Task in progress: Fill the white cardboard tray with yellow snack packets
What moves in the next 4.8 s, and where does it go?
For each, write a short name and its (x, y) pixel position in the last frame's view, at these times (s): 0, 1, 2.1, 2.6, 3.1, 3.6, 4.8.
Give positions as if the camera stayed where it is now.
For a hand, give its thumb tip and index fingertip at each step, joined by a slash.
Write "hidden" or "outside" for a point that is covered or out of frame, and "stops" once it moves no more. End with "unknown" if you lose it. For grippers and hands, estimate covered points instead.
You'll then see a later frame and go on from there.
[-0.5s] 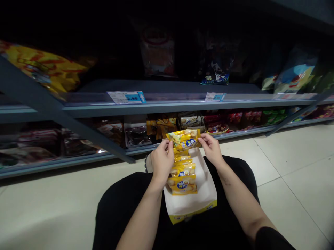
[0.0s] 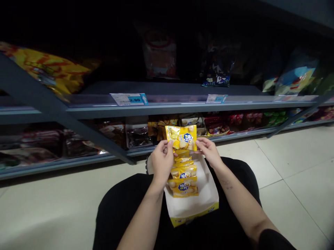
yellow snack packet: (182, 138) (184, 142) (188, 185) (184, 189) (185, 191) (186, 194) (186, 194)
yellow snack packet: hidden hidden hidden hidden outside (295, 207) (180, 149)
left hand: (173, 142)/(173, 145) (178, 146)/(174, 146) (179, 192)/(184, 187) (171, 189)/(175, 187) unknown
right hand: (195, 142)/(195, 141) (199, 143)/(199, 144) (196, 180)/(191, 180) (193, 207)/(195, 206) (301, 222)/(307, 219) (295, 209)/(308, 207) (193, 139)/(192, 143)

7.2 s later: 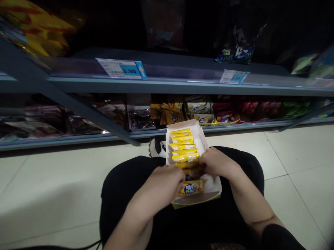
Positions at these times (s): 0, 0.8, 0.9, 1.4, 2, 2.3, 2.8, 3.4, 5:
yellow snack packet: (191, 172) (184, 169) (184, 171) (189, 171) (189, 171) (189, 171) (189, 171) (189, 171) hidden
yellow snack packet: hidden hidden hidden hidden (177, 128) (182, 128) (177, 137) (175, 146) (189, 180)
left hand: (178, 183)/(181, 186) (176, 163)/(175, 167) (165, 143)/(163, 149) (150, 127)/(151, 136) (173, 130)/(170, 128) (174, 130)/(173, 133) (160, 128)/(160, 127) (152, 131)/(157, 129) (171, 149)/(168, 156)
right hand: (200, 173)/(201, 170) (196, 181)/(194, 176) (197, 176)/(194, 170) (178, 100)/(175, 99) (194, 128)/(190, 123) (188, 129)/(190, 139) (184, 146)/(186, 147) (193, 145)/(196, 147) (207, 190)/(206, 183)

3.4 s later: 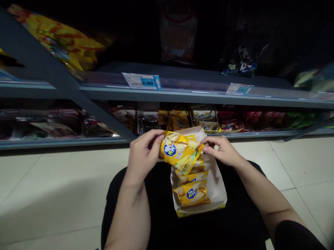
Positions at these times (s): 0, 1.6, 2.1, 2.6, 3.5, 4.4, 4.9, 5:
white cardboard tray with yellow sides: (198, 175) (197, 169) (197, 170) (197, 169) (197, 162) stops
yellow snack packet: (181, 151) (192, 187) (193, 184) stops
left hand: (163, 136)/(166, 134) (176, 154)/(173, 161) (175, 157)/(173, 163) (176, 157)/(174, 163) (162, 120)/(159, 121) (177, 119)/(174, 123) (182, 120)/(180, 122) (183, 120)/(180, 122)
right hand: (199, 151)/(202, 153) (211, 198)/(210, 191) (217, 184)/(214, 184) (217, 165)/(213, 172) (198, 133)/(192, 129) (197, 138)/(193, 138) (196, 137)/(202, 145) (198, 136)/(202, 141)

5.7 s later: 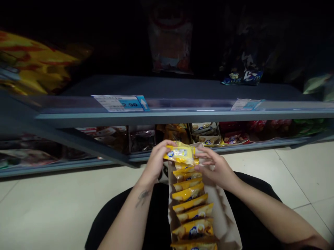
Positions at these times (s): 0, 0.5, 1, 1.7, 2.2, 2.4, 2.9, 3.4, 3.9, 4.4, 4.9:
white cardboard tray with yellow sides: (202, 205) (198, 200) (200, 199) (191, 197) (187, 196) (181, 202) (192, 201) (205, 196) (194, 200) (192, 198) (189, 197)
yellow snack packet: (181, 153) (142, 140) (142, 141) (129, 140) (139, 142) (136, 141) (128, 139) (117, 139) (121, 139) (126, 140) (125, 138)
left hand: (170, 149)/(175, 147) (123, 143)/(132, 134) (122, 144)/(131, 134) (104, 147)/(115, 133) (116, 146)/(126, 134) (112, 145)/(123, 134) (106, 145)/(113, 133) (94, 146)/(102, 133) (96, 147)/(105, 132) (103, 146)/(111, 134) (111, 143)/(113, 131)
right hand: (197, 161)/(194, 153) (182, 146)/(174, 159) (196, 154)/(202, 150) (199, 147)/(202, 156) (186, 152)/(187, 144) (173, 177)/(168, 149) (198, 180)/(193, 154) (224, 165)/(213, 168) (205, 179)/(193, 184) unknown

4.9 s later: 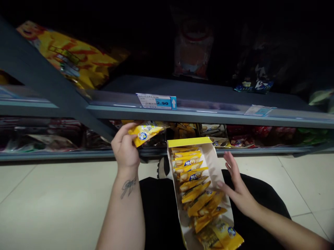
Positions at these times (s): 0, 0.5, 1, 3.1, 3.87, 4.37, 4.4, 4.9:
yellow snack packet: (148, 132) (151, 125) (178, 133) (178, 133) (158, 133) (213, 165) (215, 166) (215, 162)
left hand: (137, 135)/(138, 125) (150, 137)/(158, 130) (176, 149)/(173, 145) (173, 140)/(171, 146) (157, 135)/(154, 137) (200, 167)/(203, 162) (201, 166)/(204, 161) (210, 170)/(214, 161)
right hand: (219, 184)/(225, 157) outside/(230, 217) outside/(214, 212) (205, 151)/(192, 160) (215, 159)/(219, 158) (217, 158)/(217, 156) stops

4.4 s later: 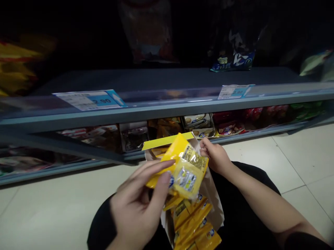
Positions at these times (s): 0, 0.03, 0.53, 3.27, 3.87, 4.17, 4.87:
white cardboard tray with yellow sides: (185, 191) (185, 191) (185, 191) (183, 191) (179, 197) (177, 195) (177, 195)
yellow snack packet: (183, 167) (186, 167) (189, 161) hidden hidden hidden hidden
yellow snack packet: hidden hidden hidden hidden (115, 182) (173, 227) (198, 158)
left hand: (165, 172)/(170, 165) (168, 170)/(173, 163) (182, 171)/(188, 160) (130, 122)/(135, 123) (120, 170)/(116, 171) (170, 198)/(173, 207) (180, 165)/(189, 161)
right hand: (202, 152)/(201, 150) (202, 152)/(202, 150) (203, 152)/(201, 149) (183, 165)/(185, 143) (191, 177)/(186, 155) (192, 218)/(199, 215) (208, 156)/(206, 155)

